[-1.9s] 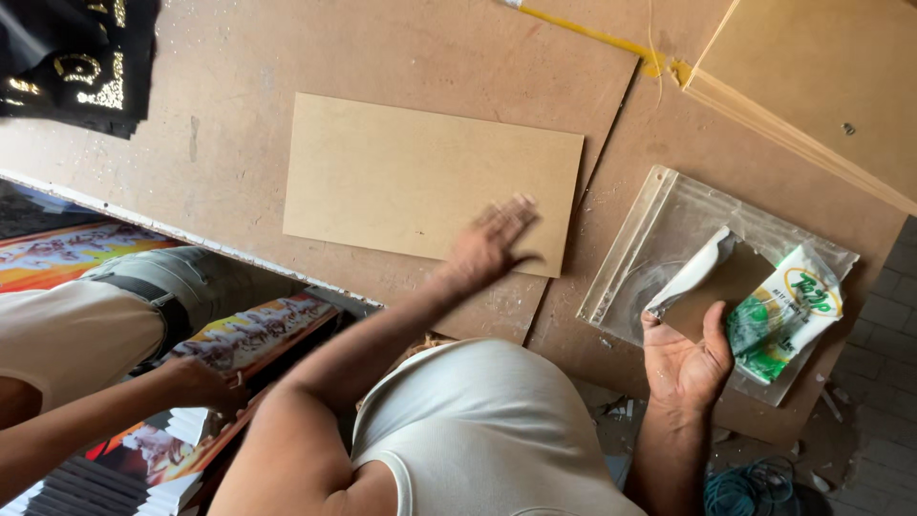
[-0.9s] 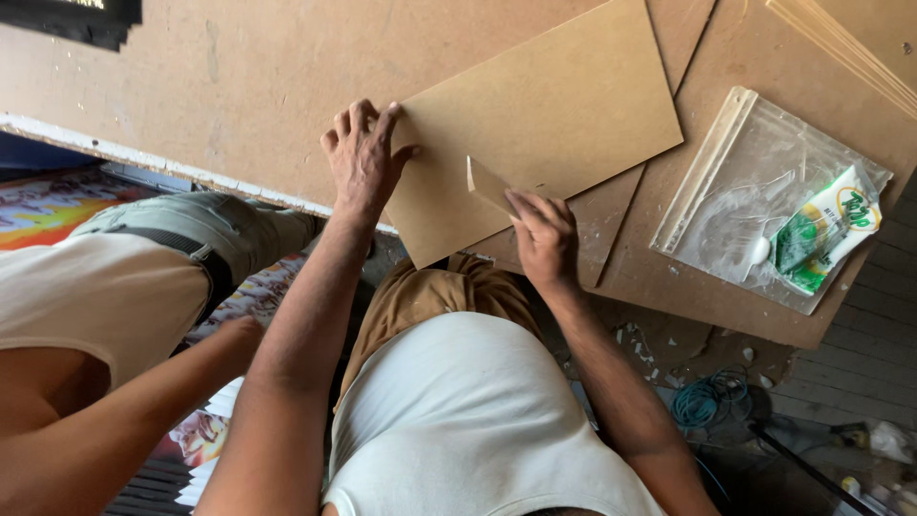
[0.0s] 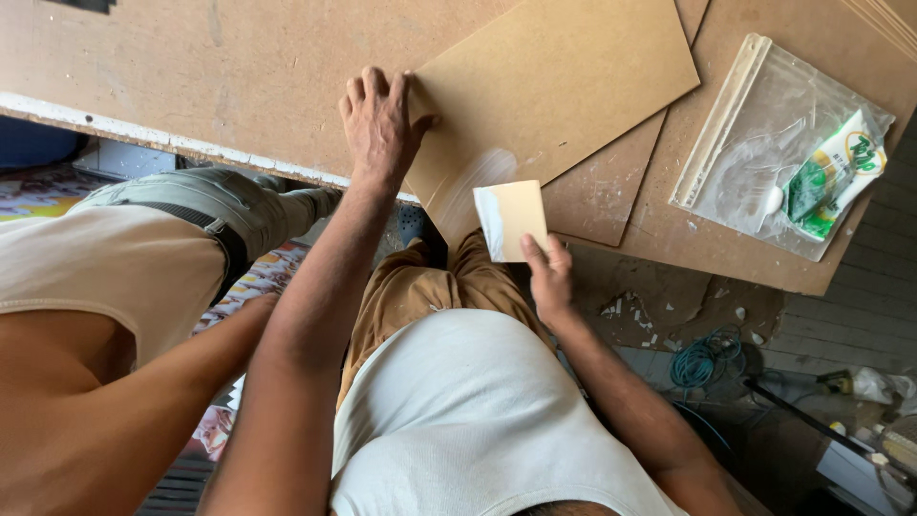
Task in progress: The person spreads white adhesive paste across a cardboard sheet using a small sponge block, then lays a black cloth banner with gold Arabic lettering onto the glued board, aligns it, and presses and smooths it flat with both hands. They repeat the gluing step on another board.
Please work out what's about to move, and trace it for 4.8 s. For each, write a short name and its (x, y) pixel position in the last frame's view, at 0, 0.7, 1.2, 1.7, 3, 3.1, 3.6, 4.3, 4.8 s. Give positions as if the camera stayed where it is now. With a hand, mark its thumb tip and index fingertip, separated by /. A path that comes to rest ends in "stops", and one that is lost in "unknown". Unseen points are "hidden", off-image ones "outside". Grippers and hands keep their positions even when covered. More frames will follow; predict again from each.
rectangular brown cardboard sheet: (542, 103) (535, 90) (534, 115) (533, 99) (504, 90) (498, 94) (490, 102) (500, 136) (530, 138)
small square tan glue spreader: (512, 221) (618, 217) (554, 244) (583, 165) (709, 182) (767, 200) (750, 219) (647, 174) (538, 238)
left hand: (434, 123)/(401, 72) (479, 188)/(460, 188) (465, 173)/(471, 108) (467, 170)/(477, 106) (425, 152)/(376, 100) (423, 166)/(370, 119) (412, 179)/(372, 131) (410, 222)/(378, 208) (396, 184)/(391, 93)
right hand: (520, 241)/(513, 238) (624, 239)/(621, 238) (572, 273)/(573, 258) (596, 195)/(594, 207) (719, 210)/(715, 202) (769, 223)/(764, 219) (737, 255)/(749, 235) (657, 194)/(651, 189) (568, 259)/(559, 243)

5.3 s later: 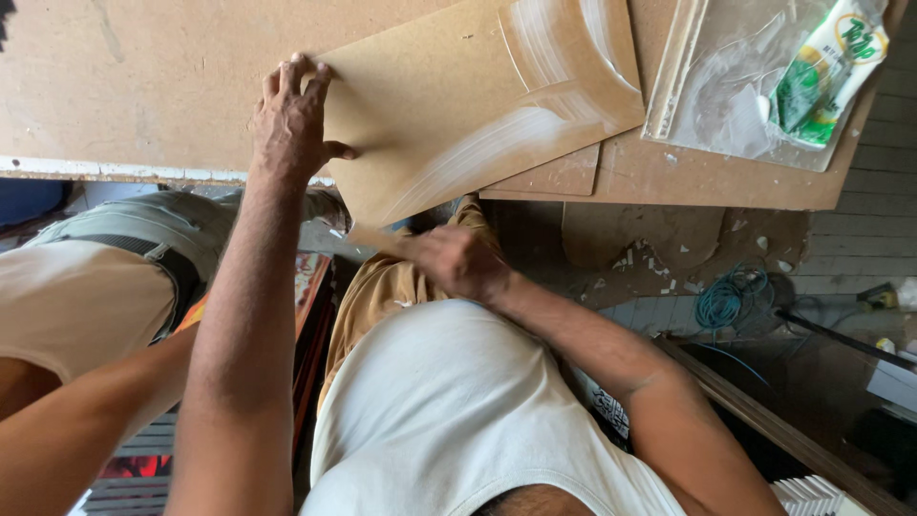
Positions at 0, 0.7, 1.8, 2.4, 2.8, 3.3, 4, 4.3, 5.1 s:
rectangular brown cardboard sheet: (480, 100) (478, 95) (437, 74) (447, 92) (448, 88) (446, 84) (467, 123) (449, 99) (448, 88)
small square tan glue spreader: (380, 241) (387, 192) (553, 166) (475, 217) (435, 213) (410, 242) (580, 212) (587, 157) (465, 160)
left hand: (352, 161)/(323, 64) (346, 141)/(330, 62) (396, 181)/(388, 189) (391, 173)/(373, 106) (391, 169)/(376, 104) (374, 148)/(377, 103) (353, 182)/(277, 94) (337, 196)/(271, 114) (343, 190)/(289, 124)
right hand: (418, 251)/(418, 245) (421, 208)/(411, 201) (569, 195)/(563, 185) (507, 238)/(500, 220) (474, 219)/(473, 228) (453, 255)/(443, 248) (599, 231)/(592, 221) (605, 180)/(603, 170) (504, 188)/(497, 190)

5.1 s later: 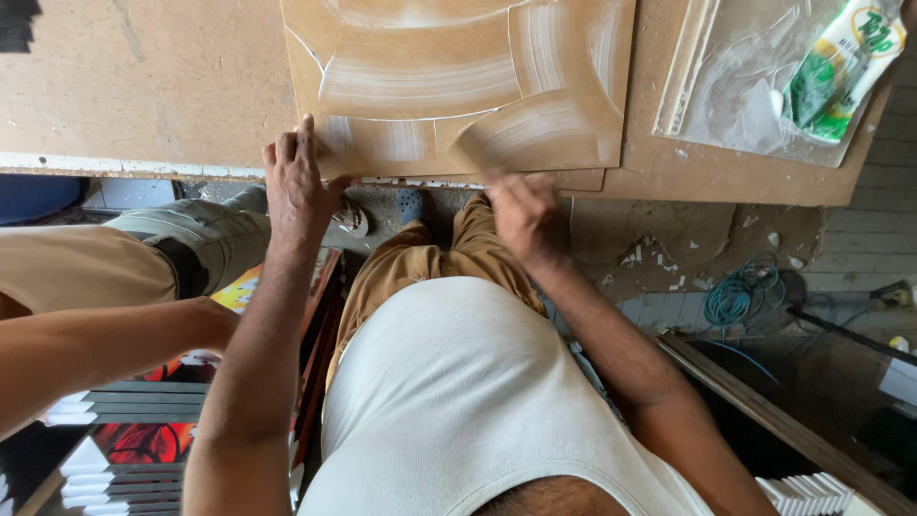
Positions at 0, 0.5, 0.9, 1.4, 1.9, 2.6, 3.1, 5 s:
rectangular brown cardboard sheet: (461, 83) (459, 83) (457, 91) (454, 95) (457, 84) (455, 60) (449, 55) (449, 55)
small square tan glue spreader: (477, 155) (478, 76) (418, 177) (433, 133) (627, 88) outside (747, 1) (747, 1)
left hand: (356, 183)/(304, 118) (354, 183)/(304, 116) (356, 183)/(303, 118) (349, 184)/(300, 118) (353, 178)/(301, 117) (387, 133)/(330, 106) (297, 143)/(260, 133) unknown
right hand: (515, 183)/(508, 185) (505, 90)/(502, 102) (444, 182)/(439, 175) (457, 148)/(464, 164) (636, 106)/(632, 104) (750, 24)/(741, 20) (688, 49)/(644, 65) (614, 52)/(590, 51)

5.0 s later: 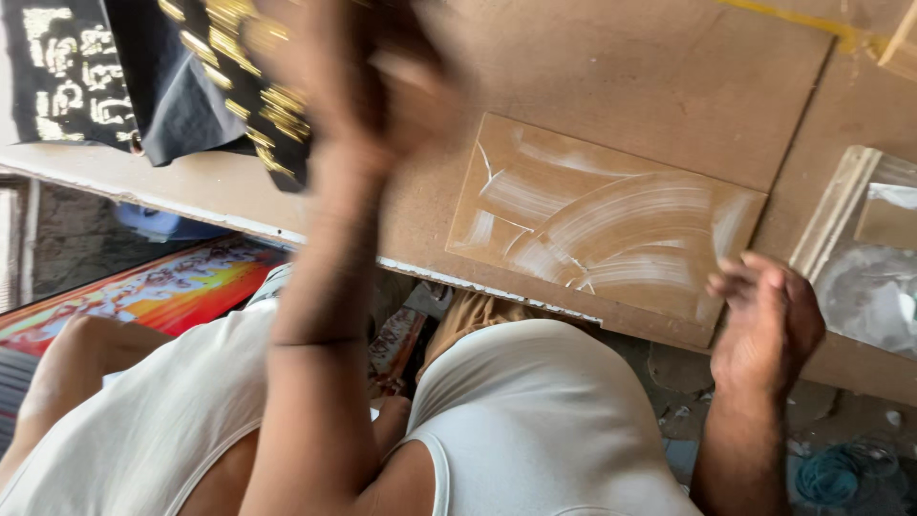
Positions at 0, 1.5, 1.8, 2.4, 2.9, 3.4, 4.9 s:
black cloth banner with gold lettering: hidden outside outside (754, 427) (704, 305) (664, 223) (679, 208)
right hand: (782, 282)/(754, 269) outside outside (795, 366)/(795, 362) (767, 259)/(765, 278) (749, 225)/(756, 226) (794, 208)/(798, 206)

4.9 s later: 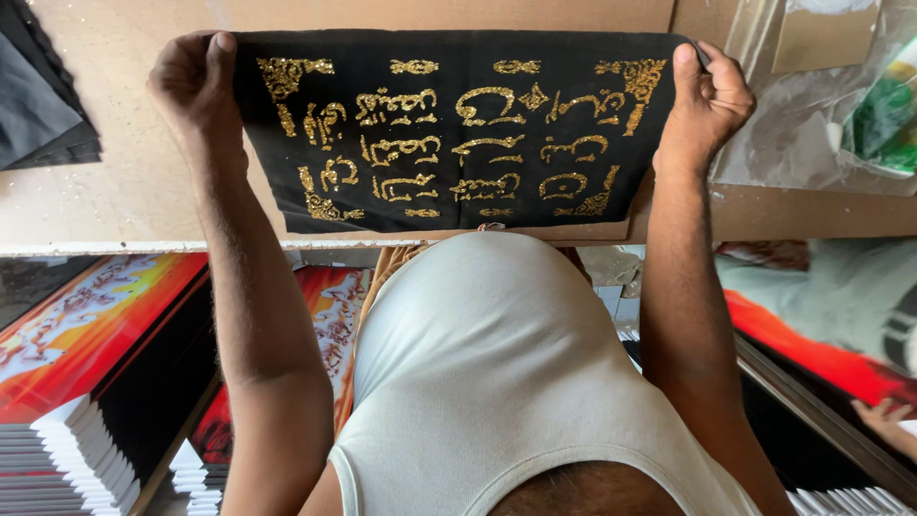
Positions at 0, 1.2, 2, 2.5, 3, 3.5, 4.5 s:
black cloth banner with gold lettering: (451, 136) (445, 148) (451, 156) (458, 156) (452, 150) (446, 146) (499, 186)
left hand: (223, 36)/(225, 41) (218, 61)/(221, 65) (236, 64)/(232, 81) (248, 66)/(239, 86) (243, 56)/(252, 74) (261, 130)/(260, 134) (204, 157)/(244, 154)
right hand: (685, 49)/(692, 43) (674, 71)/(677, 70) (667, 64)/(664, 69) (672, 62)/(674, 69) (667, 68)/(669, 81) (638, 141)/(640, 138) (732, 147)/(704, 132)

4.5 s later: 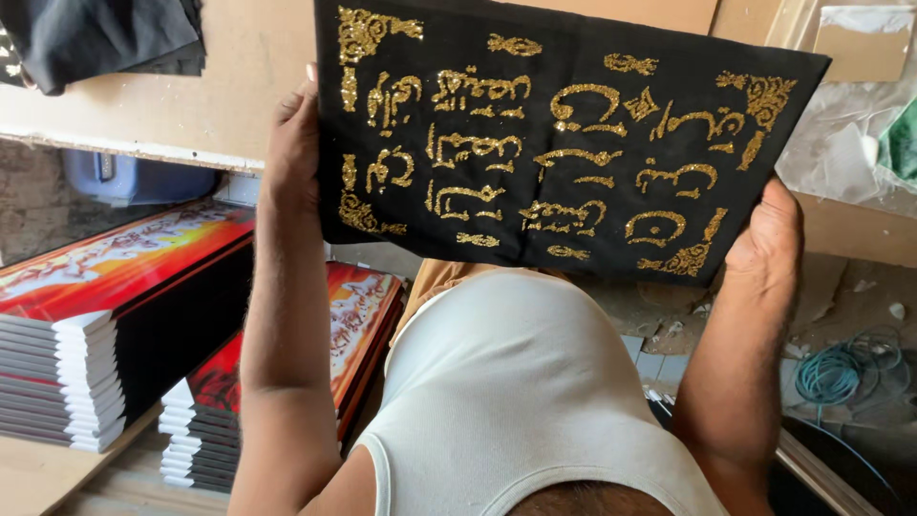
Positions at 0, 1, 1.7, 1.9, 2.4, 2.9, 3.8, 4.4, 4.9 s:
black cloth banner with gold lettering: (545, 143) (525, 14) outside outside (454, 14) (454, 33) (448, 43) stops
left hand: (311, 69)/(340, 78) (263, 59)/(268, 49) outside outside outside (384, 53)/outside (396, 45)/outside (395, 52)/outside (394, 44)/outside
right hand: (763, 149)/(737, 136) (878, 128)/(860, 83) (786, 80)/(752, 61) (746, 96)/(722, 77) (723, 83)/(701, 82) (574, 120)/(657, 75) (573, 106)/(653, 51) (498, 100)/(583, 51) (574, 97)/(667, 47)

